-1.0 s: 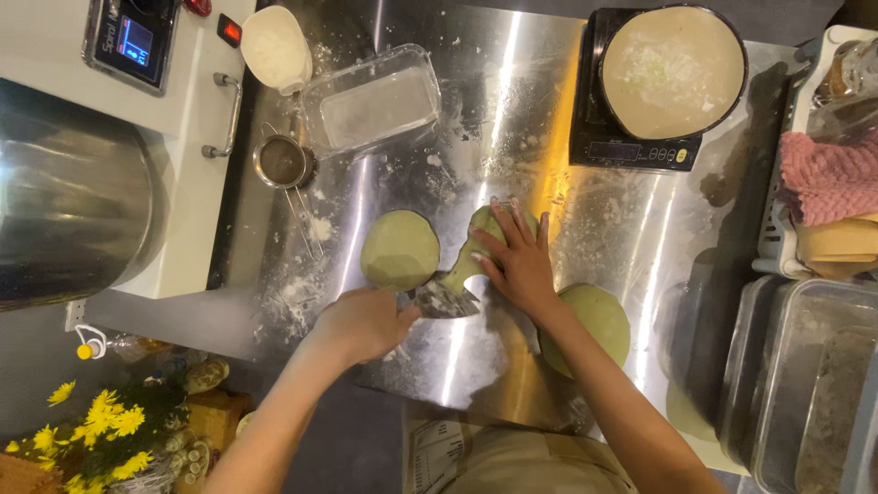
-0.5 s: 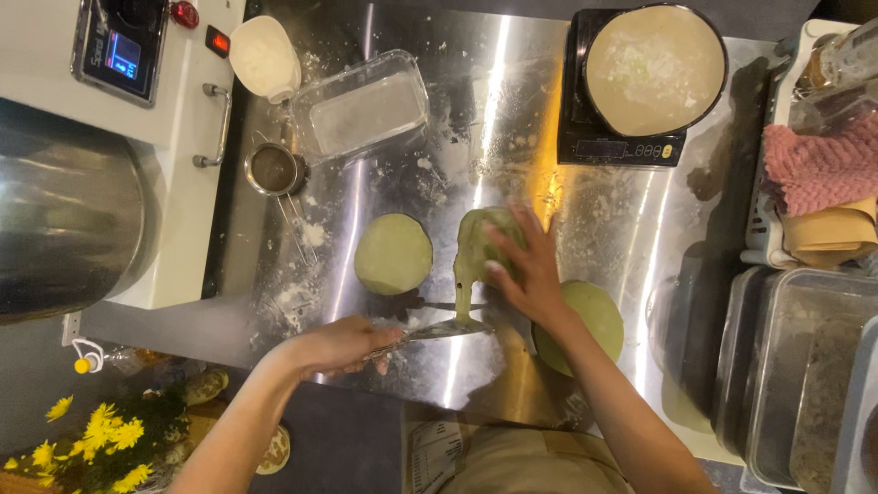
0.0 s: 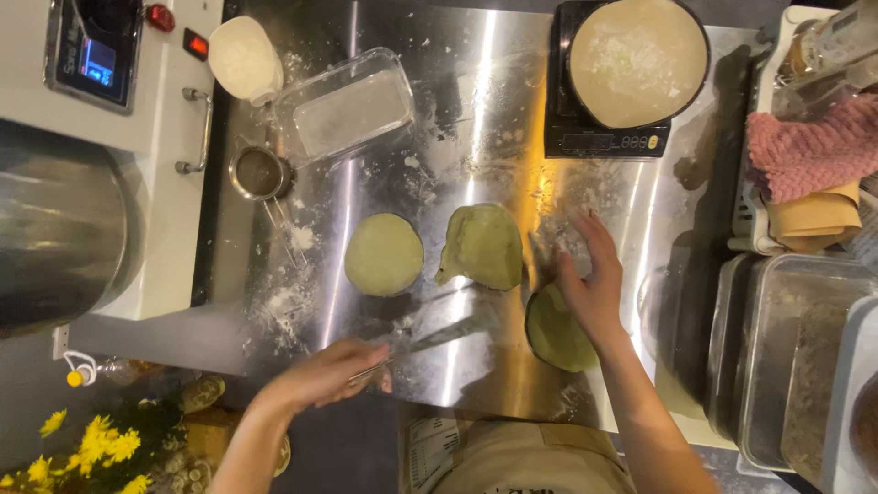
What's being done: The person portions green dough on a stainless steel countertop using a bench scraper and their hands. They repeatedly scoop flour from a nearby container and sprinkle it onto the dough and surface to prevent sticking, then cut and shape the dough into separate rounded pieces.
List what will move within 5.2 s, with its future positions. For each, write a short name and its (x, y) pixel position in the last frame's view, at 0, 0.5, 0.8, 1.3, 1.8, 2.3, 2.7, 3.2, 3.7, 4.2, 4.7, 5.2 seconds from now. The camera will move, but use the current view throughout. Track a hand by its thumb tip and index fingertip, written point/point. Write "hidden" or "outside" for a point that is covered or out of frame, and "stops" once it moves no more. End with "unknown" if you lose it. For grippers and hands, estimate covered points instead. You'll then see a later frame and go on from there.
metal scraper with handle: (418, 344) (417, 258) (624, 192) (682, 242) (637, 268) (587, 200) (546, 207) (565, 206) (562, 242) (470, 231) (438, 287) (530, 246)
irregular green dough piece: (483, 247) (483, 247) (483, 247) (483, 247) (483, 247) (482, 256) (472, 270) (493, 290) (499, 296) (498, 299) (492, 308) (498, 311)
left hand: (381, 349)/(382, 386) (356, 307)/(353, 273) (649, 120)/(622, 127) (809, 212)/(753, 221) (722, 255)/(681, 258) (675, 120)/(631, 143) (579, 137)/(551, 167) (623, 103)/(590, 136) (640, 166)/(622, 181) (469, 119)/(462, 155) (364, 232)/(389, 259) (575, 182)/(578, 173)
right hand: (564, 253)/(576, 217) (629, 275)/(648, 244) (642, 348)/(667, 332) (555, 368)/(575, 354) (550, 366)/(570, 352) (504, 265)/(555, 250) (466, 274)/(515, 245) (464, 323)/(520, 283) (469, 382)/(506, 357) (463, 289)/(478, 265) (454, 331)/(461, 318) (444, 335)/(457, 308)

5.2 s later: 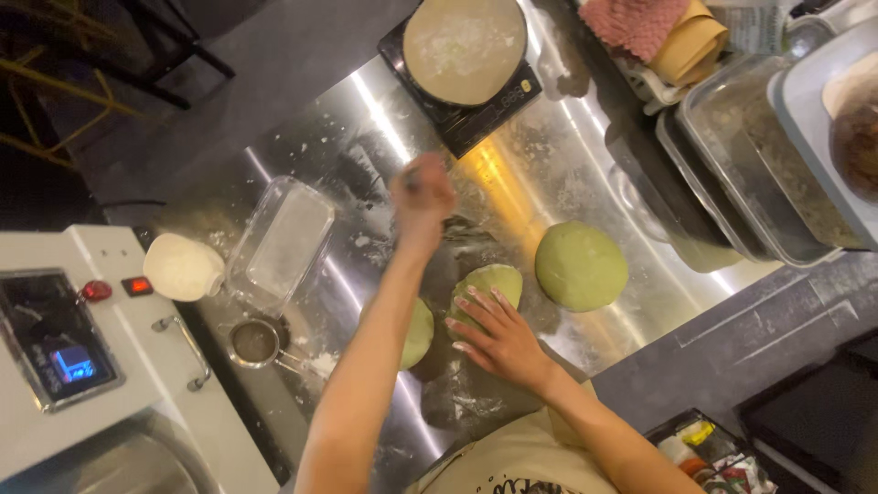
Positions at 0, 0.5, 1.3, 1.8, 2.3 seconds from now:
metal scraper with handle: (454, 233) (505, 222) (463, 294) (465, 254) (434, 288)
irregular green dough piece: (486, 296) (485, 298) (484, 338) stops
left hand: (442, 164)/(437, 156) (548, 135)/(530, 163) (424, 221)/(431, 253) (431, 178)/(431, 220) (373, 219)/(394, 248)
right hand: (460, 349)/(449, 321) (459, 343)/(458, 307) (476, 369)/(481, 335) (477, 367)/(475, 333) (501, 368)/(501, 336)

